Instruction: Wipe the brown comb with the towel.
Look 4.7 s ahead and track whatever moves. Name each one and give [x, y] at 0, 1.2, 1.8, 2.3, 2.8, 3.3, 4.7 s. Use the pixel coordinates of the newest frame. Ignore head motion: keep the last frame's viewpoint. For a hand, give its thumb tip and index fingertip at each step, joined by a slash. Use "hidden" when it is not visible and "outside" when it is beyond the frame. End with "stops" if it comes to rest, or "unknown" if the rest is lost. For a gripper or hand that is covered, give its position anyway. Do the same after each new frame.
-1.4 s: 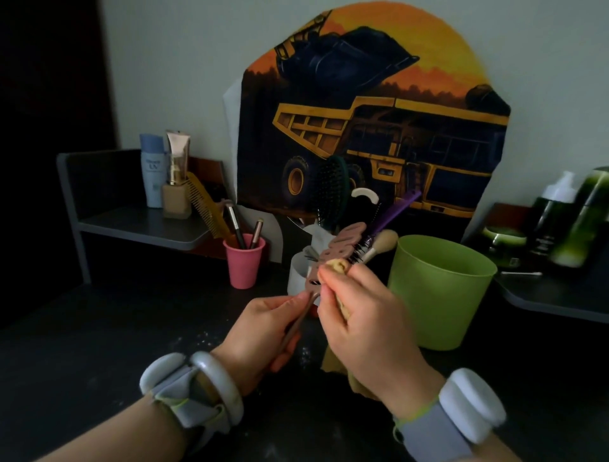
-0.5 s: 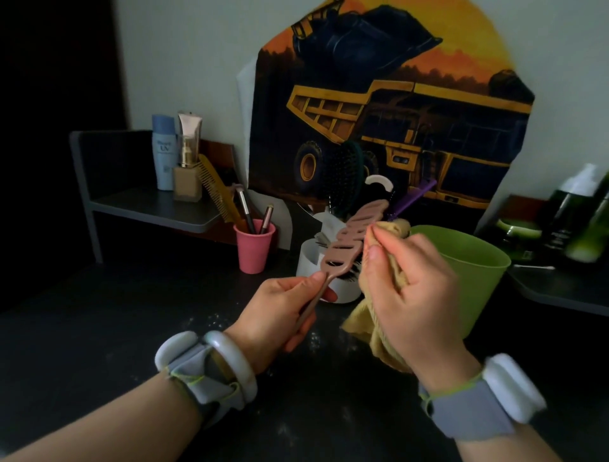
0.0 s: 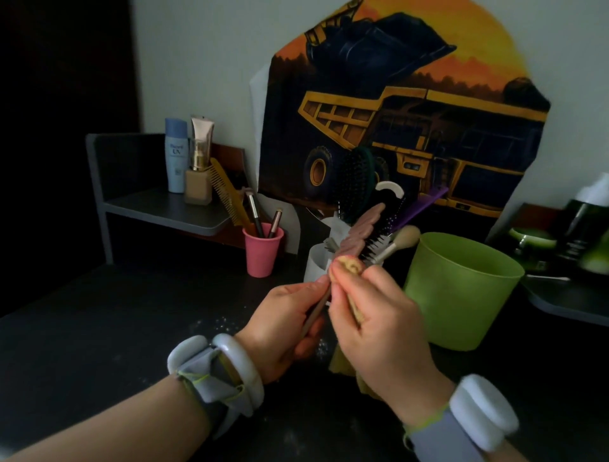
brown vented hairbrush (comb): [350, 246] [351, 245] [351, 247] [356, 242] [343, 242] [357, 236] [364, 240]
yellow towel: [350, 310] [365, 286] [375, 309] [371, 286] [376, 316] [368, 271] [419, 297]
left hand: [329, 277]/[328, 316] [333, 280]/[333, 314] [329, 274]/[349, 303] [333, 276]/[349, 305] [322, 265]/[343, 293] [337, 280]/[349, 288] [347, 282]/[362, 298]
right hand: [334, 280]/[331, 257] [350, 266]/[355, 255] [381, 257]/[388, 236] [349, 267]/[356, 249] [369, 263]/[374, 251] [352, 267]/[352, 249] [443, 234]/[448, 218]

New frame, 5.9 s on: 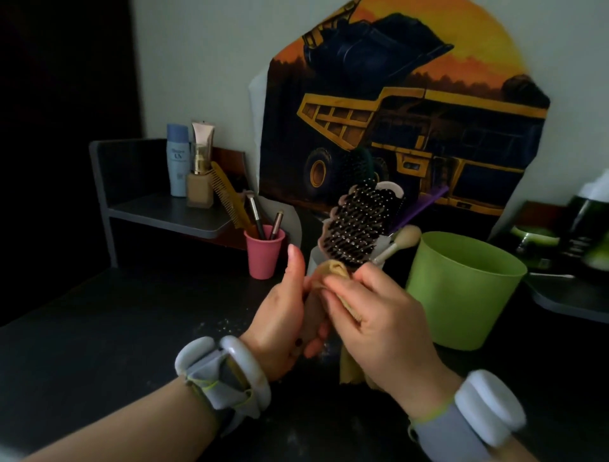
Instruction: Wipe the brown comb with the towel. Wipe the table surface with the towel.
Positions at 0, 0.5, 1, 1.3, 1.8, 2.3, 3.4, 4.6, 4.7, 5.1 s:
brown vented hairbrush (comb): [349, 240] [329, 225] [391, 246] [489, 169] [351, 214] [335, 223] stops
yellow towel: [344, 314] [399, 365] [399, 365] [399, 365] [399, 365] [399, 365] [521, 377] [549, 439] [540, 437] [431, 405]
left hand: [298, 242]/[339, 306] [314, 255]/[338, 267] [352, 286]/[362, 315] [324, 272]/[334, 292] [316, 274]/[327, 288] [320, 280]/[329, 283] [447, 303]/[427, 304] [400, 335]/[399, 340] [390, 333]/[391, 340] [293, 293]/[297, 297]
right hand: [327, 285]/[322, 269] [361, 289]/[371, 311] [415, 236]/[399, 254] [513, 162]/[489, 176] [350, 205]/[359, 224] [381, 226]/[379, 221] [580, 286]/[584, 282] [508, 410]/[510, 367] [498, 406]/[504, 365] [368, 384]/[388, 342]

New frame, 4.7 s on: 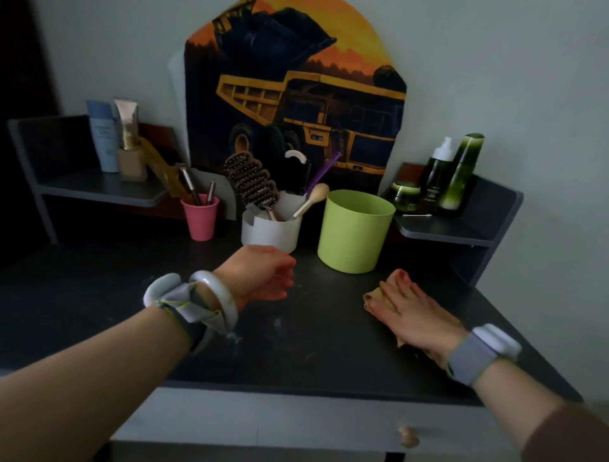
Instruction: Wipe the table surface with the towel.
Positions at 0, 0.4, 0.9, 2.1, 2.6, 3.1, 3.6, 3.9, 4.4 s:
yellow towel: [392, 312] [330, 305] [209, 296] [270, 294] [259, 290] [136, 301] [100, 260] [109, 296] [197, 329]
left hand: [294, 260]/[298, 266] [222, 240]/[226, 244] [126, 249]/[134, 253] [124, 267]/[129, 278] [128, 267]/[131, 277] [76, 251]/[89, 264] [57, 249]/[50, 218] [96, 282]/[91, 288] [204, 335]/[185, 333]
right hand: [369, 299]/[380, 277] [285, 300]/[303, 274] [170, 284]/[180, 258] [252, 271]/[233, 250] [235, 278]/[234, 276] [109, 296]/[100, 277] [98, 267]/[94, 242] [140, 284]/[86, 282] [222, 315]/[179, 329]

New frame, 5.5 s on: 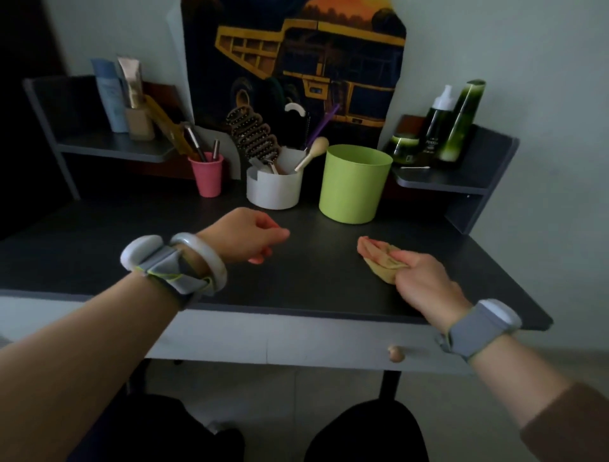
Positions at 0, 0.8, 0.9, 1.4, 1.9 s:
yellow towel: [383, 263] [225, 257] [182, 261] [247, 264] [359, 238]
left hand: [290, 231]/[286, 237] [201, 200]/[199, 207] [177, 197]/[179, 203] [230, 226]/[229, 230] [298, 227]/[296, 230]
right hand: [393, 267]/[367, 250] [202, 213]/[206, 232] [164, 224]/[164, 234] [251, 257]/[243, 236] [366, 241]/[350, 221]

